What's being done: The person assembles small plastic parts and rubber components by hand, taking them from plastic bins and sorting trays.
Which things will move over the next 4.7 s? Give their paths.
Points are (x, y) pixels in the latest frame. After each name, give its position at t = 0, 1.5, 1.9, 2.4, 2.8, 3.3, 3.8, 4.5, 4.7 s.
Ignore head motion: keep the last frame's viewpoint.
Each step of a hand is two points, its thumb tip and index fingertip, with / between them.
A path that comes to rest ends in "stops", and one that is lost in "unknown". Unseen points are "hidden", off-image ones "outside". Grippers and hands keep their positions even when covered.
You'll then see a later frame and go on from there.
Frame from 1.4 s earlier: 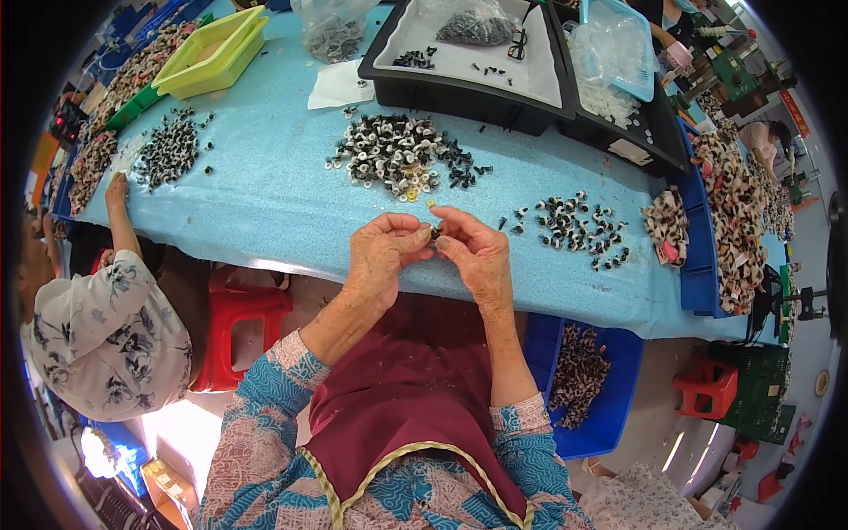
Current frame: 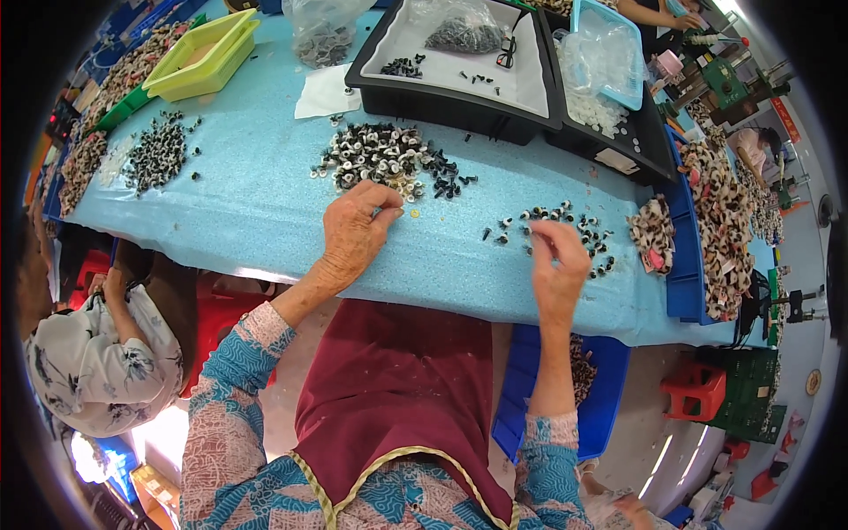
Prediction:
small black plastic stud: hidden (474, 220) (425, 161) hidden hidden hidden hidden hidden hidden
black plastic eye stud: hidden hidden hidden hidden hidden (481, 181) (482, 213) (453, 242) (444, 248)
yellowish ring washer: hidden hidden hidden hidden hidden hidden (415, 219) (439, 238) (437, 248)
left hand: (395, 210)/(395, 201) (412, 222)/(409, 217) (410, 232)/(406, 229) (408, 245)/(403, 241) (402, 217)/(397, 214) (396, 217)/(393, 216) (408, 219)/(409, 218) (428, 228)/(437, 237) (428, 231)/(437, 240)
right hand: (537, 238)/(536, 224) (472, 227)/(479, 210) (433, 161)/(431, 154) outside (511, 119)/(504, 116) (490, 187)/(485, 173) (486, 219)/(486, 204) (458, 251)/(460, 236) (449, 256)/(450, 241)

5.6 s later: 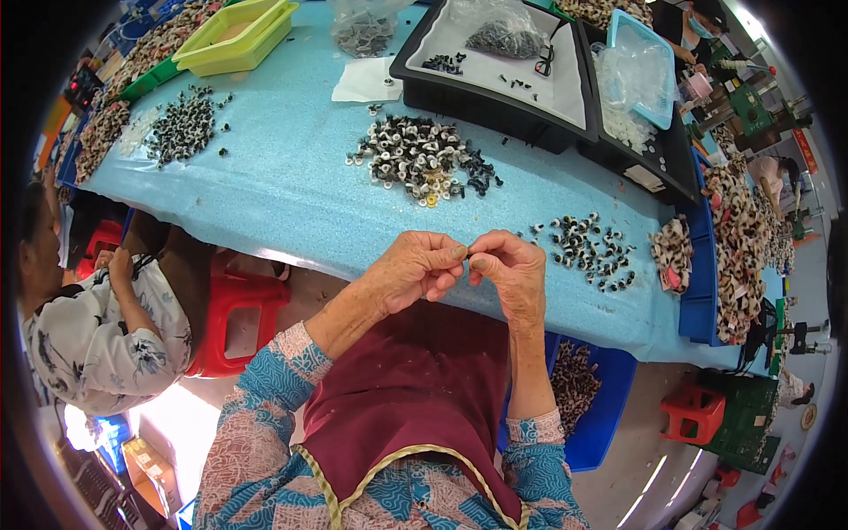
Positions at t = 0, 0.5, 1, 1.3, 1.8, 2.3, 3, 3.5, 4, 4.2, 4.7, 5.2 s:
black plastic eye stud: (468, 254) (468, 243) (446, 218) (440, 213) (441, 234) (477, 235) (516, 236) hidden hidden hidden hidden hidden
yellowish ring washer: (466, 254) (469, 244) (448, 219) (441, 213) hidden hidden hidden hidden hidden hidden hidden hidden
white ring washer: hidden (417, 194) (429, 203) (437, 210) hidden hidden hidden hidden hidden hidden hidden hidden
black plastic eye stud: hidden hidden hidden hidden hidden hidden hidden hidden hidden hidden (471, 202) (449, 210)
left hand: (460, 243)/(461, 261) (416, 203)/(413, 194) (424, 200)/(422, 196) (429, 205)/(430, 205) (401, 200)/(402, 196) (405, 209)/(403, 204) (406, 216)/(404, 203) (405, 218)/(410, 196) (424, 200)/(427, 192) (426, 195)/(426, 191) (433, 201)/(437, 197) (438, 200)/(445, 202)
right hand: (469, 259)/(471, 249) (471, 244)/(478, 237) (452, 222)/(461, 203) (447, 216)/(449, 198) (447, 236)/(444, 230) (519, 284)/(521, 281) (523, 237)/(522, 229) (510, 231)/(509, 221) (539, 230)/(537, 220) (523, 235)/(520, 228) (473, 211)/(475, 206) (458, 214)/(459, 207)

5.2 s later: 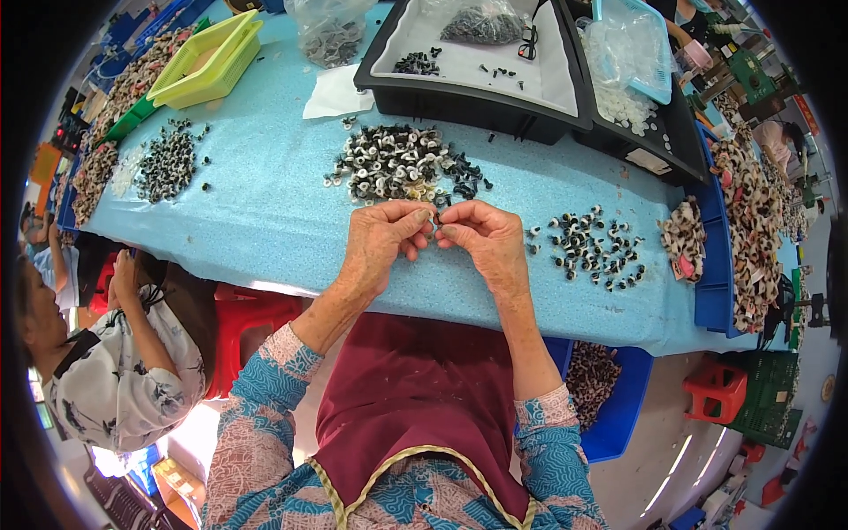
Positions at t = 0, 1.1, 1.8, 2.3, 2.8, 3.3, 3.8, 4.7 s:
black plastic eye stud: (437, 221) (437, 233) (468, 210) (444, 229) (427, 224) (455, 219) (459, 225) (456, 217)
pale ring washer: (432, 221) (436, 233) (468, 211) (446, 230) hidden hidden hidden hidden
left hand: (425, 212)/(433, 212) (431, 226)/(433, 233) (372, 215)/(369, 206) (408, 228)/(415, 220) (421, 224)/(419, 218) (445, 222)/(428, 208) (451, 227)/(432, 210) (449, 222)/(436, 214)
right hand: (447, 225)/(447, 216) (444, 236)/(438, 224) (472, 212)/(469, 201) (449, 229)/(444, 221) (438, 231)/(430, 217) (458, 227)/(451, 209) (462, 228)/(457, 217) (465, 219)/(458, 205)

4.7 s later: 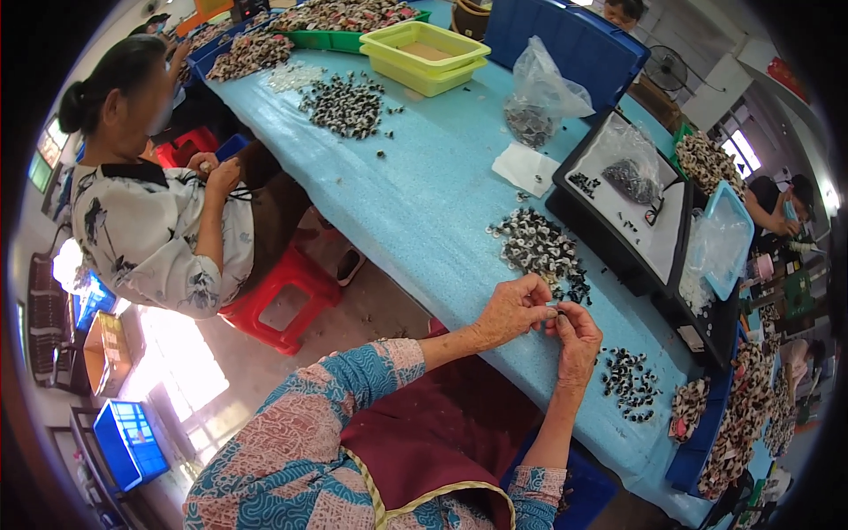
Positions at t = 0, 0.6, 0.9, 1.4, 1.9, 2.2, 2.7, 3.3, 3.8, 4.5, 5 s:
black plastic eye stud: (556, 311) (562, 314) (560, 313) (559, 312) (575, 311) (600, 347) hidden hidden hidden hidden hidden
black plastic eye stud: hidden hidden hidden hidden hidden hidden (582, 302) (567, 330) (552, 325) (542, 335) (560, 328)
yellow ring washer: hidden hidden hidden hidden hidden hidden hidden hidden (546, 313) (542, 335) (560, 330)
left hand: (552, 312)/(545, 301) (556, 314)/(548, 305) (556, 313)/(548, 305) (555, 314)/(550, 307) (541, 302)/(536, 299) (538, 305)/(533, 302) (520, 284)/(520, 281) (528, 316)/(531, 311) (545, 308)/(540, 312) (542, 326)/(537, 328) (557, 313)/(552, 307)
right hand: (559, 316)/(560, 304) (562, 317)/(562, 309) (561, 315)/(561, 307) (555, 317)/(555, 310) (576, 317)/(580, 306) (608, 344)/(612, 338) (585, 306)/(588, 298) (566, 333)/(569, 325) (554, 333)/(556, 324) (543, 340)/(546, 326) (560, 336)/(563, 330)

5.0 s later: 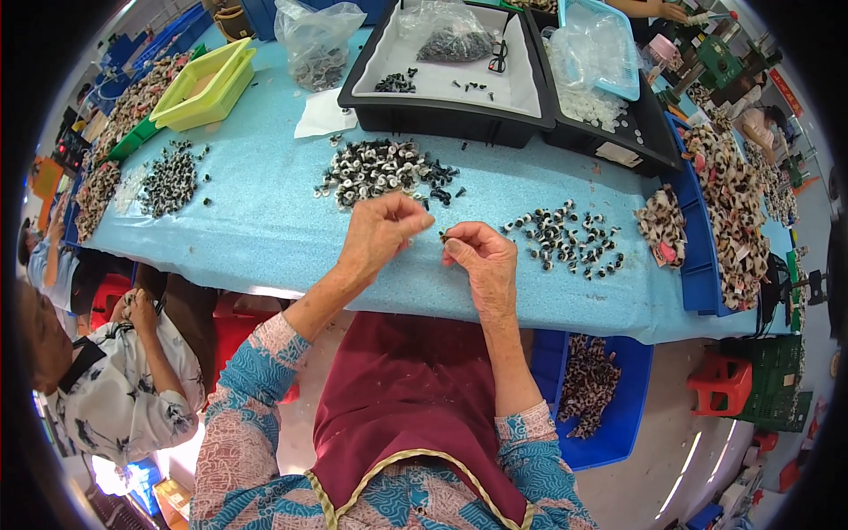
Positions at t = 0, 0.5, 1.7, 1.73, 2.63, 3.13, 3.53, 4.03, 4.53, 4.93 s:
black plastic eye stud: (443, 236) (450, 232) (462, 227) (462, 228) (487, 224) (460, 236) (462, 237) (447, 233) (414, 227) (410, 233)
yellow ring washer: (444, 238) (452, 234) (465, 229) (465, 231) (490, 226) (463, 238) (465, 239) (450, 234) (417, 228) (412, 233)
left hand: (429, 223)/(422, 221) (429, 178)/(432, 175) (379, 225)/(377, 223) (378, 226)/(377, 224) (376, 226)/(374, 221) (379, 235)/(378, 229) (401, 215)/(402, 207) (398, 211)/(405, 206) (401, 222)/(404, 218) (401, 224)/(399, 212)
right hand: (447, 244)/(447, 236) (453, 236)/(462, 221) (467, 234)/(462, 218) (468, 235)/(462, 220) (498, 227)/(490, 219) (468, 240)/(464, 231) (470, 241)/(464, 232) (456, 236)/(453, 226) (424, 228)/(420, 221) (416, 238)/(411, 226)

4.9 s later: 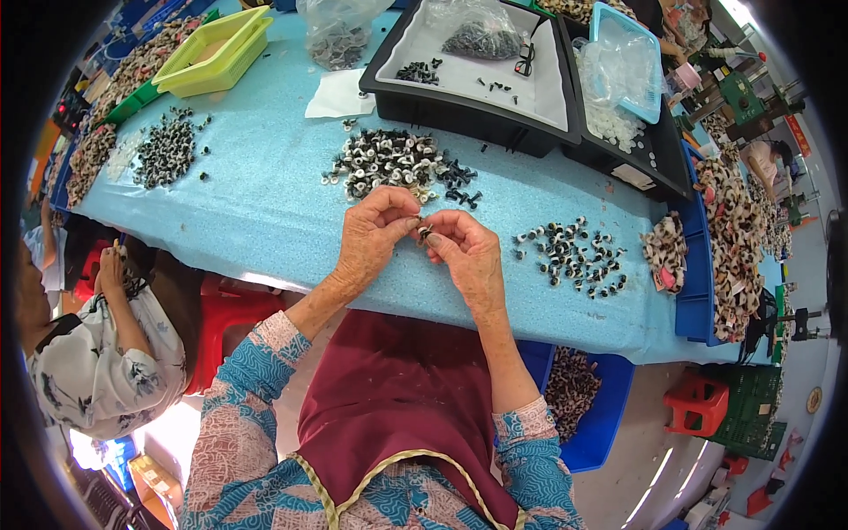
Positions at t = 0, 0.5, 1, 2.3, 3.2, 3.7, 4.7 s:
black plastic eye stud: (423, 232) (452, 215) (483, 233) (466, 228) (450, 246) (454, 246) (448, 252)
left hand: (414, 221)/(414, 209) (407, 204)/(400, 184) (407, 209)/(402, 190) (422, 247)/(421, 241) (438, 232)/(443, 241) (441, 239)/(442, 246) (438, 241)/(447, 245)
right hand: (428, 237)/(424, 225) (454, 225)/(449, 212) (488, 233)/(481, 226) (468, 234)/(468, 223) (457, 252)/(456, 243) (460, 251)/(460, 243) (456, 254)/(453, 248)

